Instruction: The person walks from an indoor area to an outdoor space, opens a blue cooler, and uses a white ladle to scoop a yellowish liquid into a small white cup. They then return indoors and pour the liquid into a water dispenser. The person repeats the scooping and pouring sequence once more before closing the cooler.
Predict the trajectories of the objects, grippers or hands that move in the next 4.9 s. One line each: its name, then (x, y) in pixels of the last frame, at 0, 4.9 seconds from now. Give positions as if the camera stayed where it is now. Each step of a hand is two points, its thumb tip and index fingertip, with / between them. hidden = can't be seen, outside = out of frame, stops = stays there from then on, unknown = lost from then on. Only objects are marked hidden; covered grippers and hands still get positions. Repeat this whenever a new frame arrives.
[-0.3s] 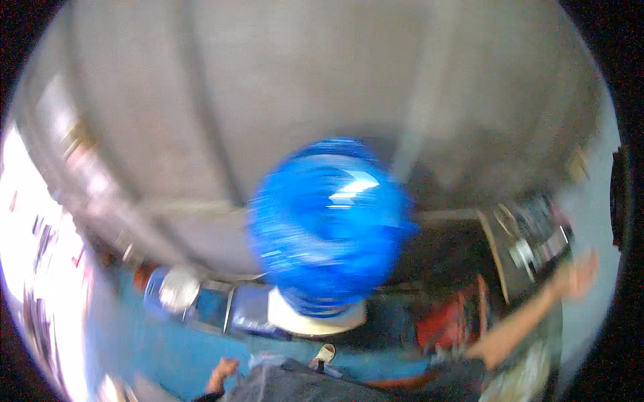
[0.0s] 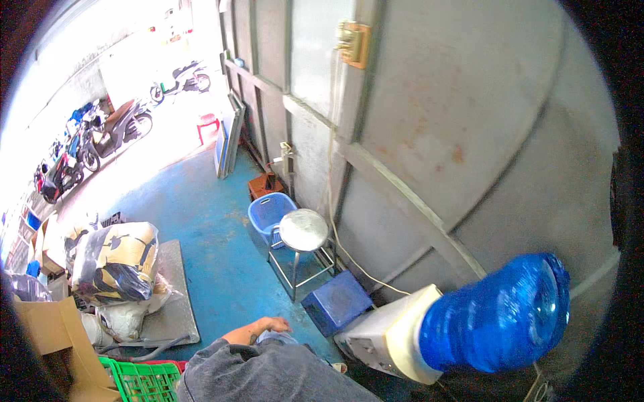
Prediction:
left hand: (290, 332)/(286, 332) (149, 120)/(149, 120)

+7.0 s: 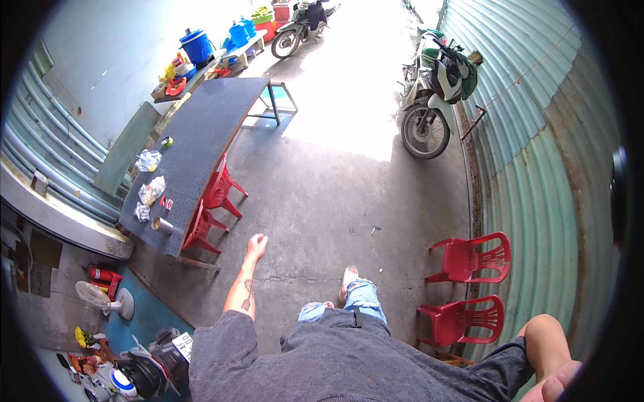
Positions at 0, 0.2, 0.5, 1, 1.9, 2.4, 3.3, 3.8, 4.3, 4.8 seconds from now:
left hand: (266, 239)/(264, 239) (295, 175)/(292, 173) (285, 214)/(283, 220) (294, 123)/(292, 128) (282, 74)/(280, 79) (251, 56)/(249, 60) (232, 60)/(232, 64) (247, 45)/(250, 44) stops

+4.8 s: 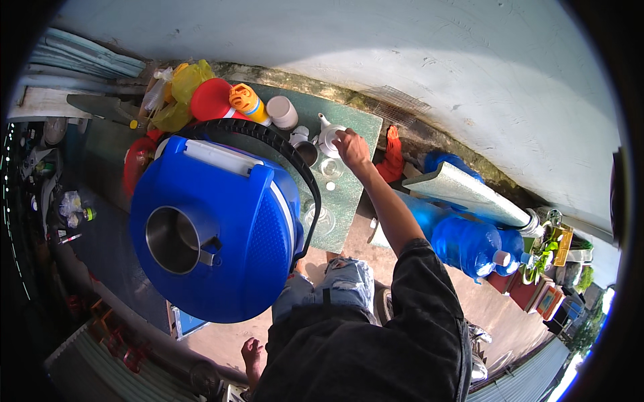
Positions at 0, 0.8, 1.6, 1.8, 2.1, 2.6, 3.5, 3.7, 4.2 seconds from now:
white ceramic teapot: (330, 141) (330, 141) (330, 141) (330, 141) (330, 141) (330, 141) (330, 141) (335, 139) (350, 139)
white teapot lid: (333, 138) hidden hidden hidden hidden hidden (336, 137) (335, 137) (351, 136)
stainless steel mug: (178, 239) (99, 245) (176, 197) (176, 194) (162, 198) stops
blue cooler lid: (209, 233) (209, 233) (209, 233) (209, 233) (209, 233) (196, 243) (177, 101) stops
left hand: (252, 337)/(251, 335) (121, 248)/(93, 241) (185, 203)/(165, 196) (185, 199)/(166, 190) (170, 216)/(152, 210) (201, 286)/(172, 247) (95, 185)/(88, 128) (109, 262)/(85, 218) (146, 303)/(120, 279)
right hand: (334, 141)/(339, 136) (377, 179)/(388, 168) (395, 223)/(409, 216) (394, 226)/(408, 219) (380, 230)/(405, 210) (203, 318)/(170, 295) (349, 154)/(351, 153) (342, 149)/(341, 160) (360, 152)/(359, 168)

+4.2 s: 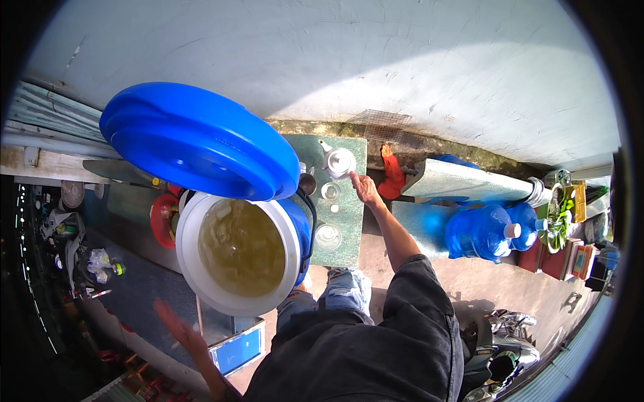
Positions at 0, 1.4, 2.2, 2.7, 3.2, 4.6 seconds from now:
white ceramic teapot: (339, 163) (256, 268) (240, 282) (250, 299) (259, 262) (246, 301)
white teapot lid: (340, 161) (255, 262) (240, 278) (249, 293) (256, 253) (244, 297)
left hand: (181, 319)/(158, 303) (295, 304)/(260, 268) (277, 323)/(243, 288) (293, 336)/(261, 302) (286, 295)/(259, 268) (288, 341)/(269, 319)
right hand: (351, 172)/(355, 187) (298, 257)/(341, 274) (292, 272)/(289, 262) (289, 290)/(307, 278) (302, 244)/(319, 239) (277, 285)/(298, 277)

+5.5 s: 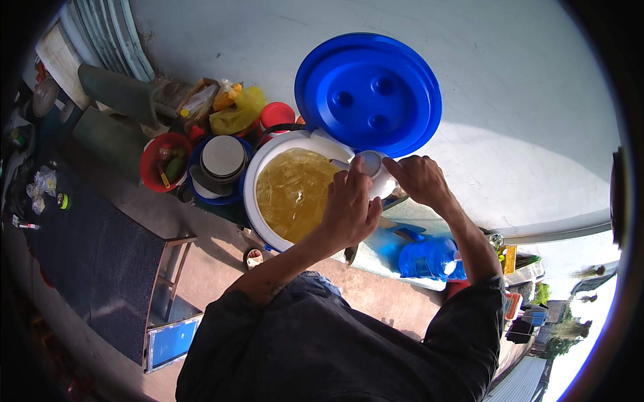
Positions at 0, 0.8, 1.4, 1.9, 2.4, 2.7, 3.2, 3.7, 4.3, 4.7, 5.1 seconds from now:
white ceramic teapot: (373, 175) (388, 183) (401, 195) (404, 212) (374, 225) (364, 213) (390, 185) (364, 158) (349, 198) (377, 208) (390, 179)
white teapot lid: (368, 165) (383, 177) (396, 190) (399, 210) (367, 223) (355, 213) (382, 181) (353, 153) (338, 201) (366, 210) (380, 179)
left hand: (374, 201)/(365, 163) (392, 220)/(387, 198) (402, 236)/(397, 218) (403, 259)/(398, 240) (376, 279)/(369, 257) (370, 268)/(361, 248) (388, 230)/(381, 209) (365, 205)/(355, 178) (353, 263)/(344, 238) (374, 271)/(369, 248) (383, 239)/(382, 217)
right hand: (389, 168)/(394, 169) (407, 173)/(421, 189) (420, 184)/(435, 201) (423, 203)/(437, 214) (396, 219)/(401, 216) (389, 206)/(389, 203) (401, 174)/(421, 186) (371, 147)/(395, 157) (362, 194)/(387, 194) (385, 203)/(411, 206) (398, 177)/(422, 186)

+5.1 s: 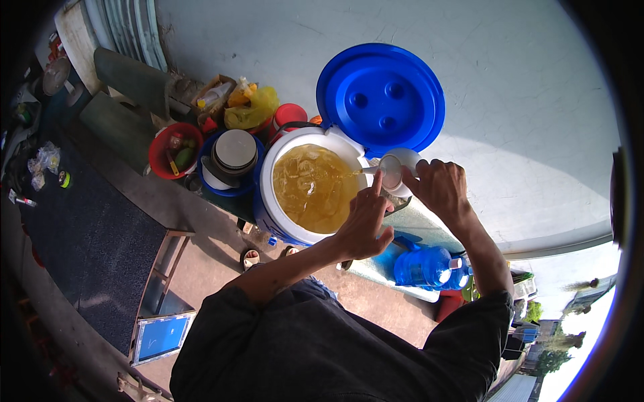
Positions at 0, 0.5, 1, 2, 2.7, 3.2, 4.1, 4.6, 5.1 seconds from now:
white ceramic teapot: (399, 172) (385, 204) (360, 166) (361, 186) (412, 195) (350, 158) (343, 157) stops
white teapot lid: (389, 172) (374, 208) (350, 170) (354, 185) (411, 198) (344, 158) (338, 158) (351, 154) (336, 158)
left hand: (390, 228)/(390, 207) (377, 269)/(375, 246) (357, 233)/(354, 209) (359, 244)/(357, 219) (367, 238)/(373, 228) (330, 251)/(324, 245) (325, 254)/(316, 250) (317, 257)/(312, 253) (319, 257)/(312, 253)
right hand: (406, 170)/(426, 180) (390, 204)/(413, 207) (370, 170)/(392, 173) (379, 185)/(395, 196) (418, 214)/(410, 230) (349, 169)/(344, 182) (339, 161)/(344, 159) (355, 154)/(352, 155) (338, 157)/(335, 160)

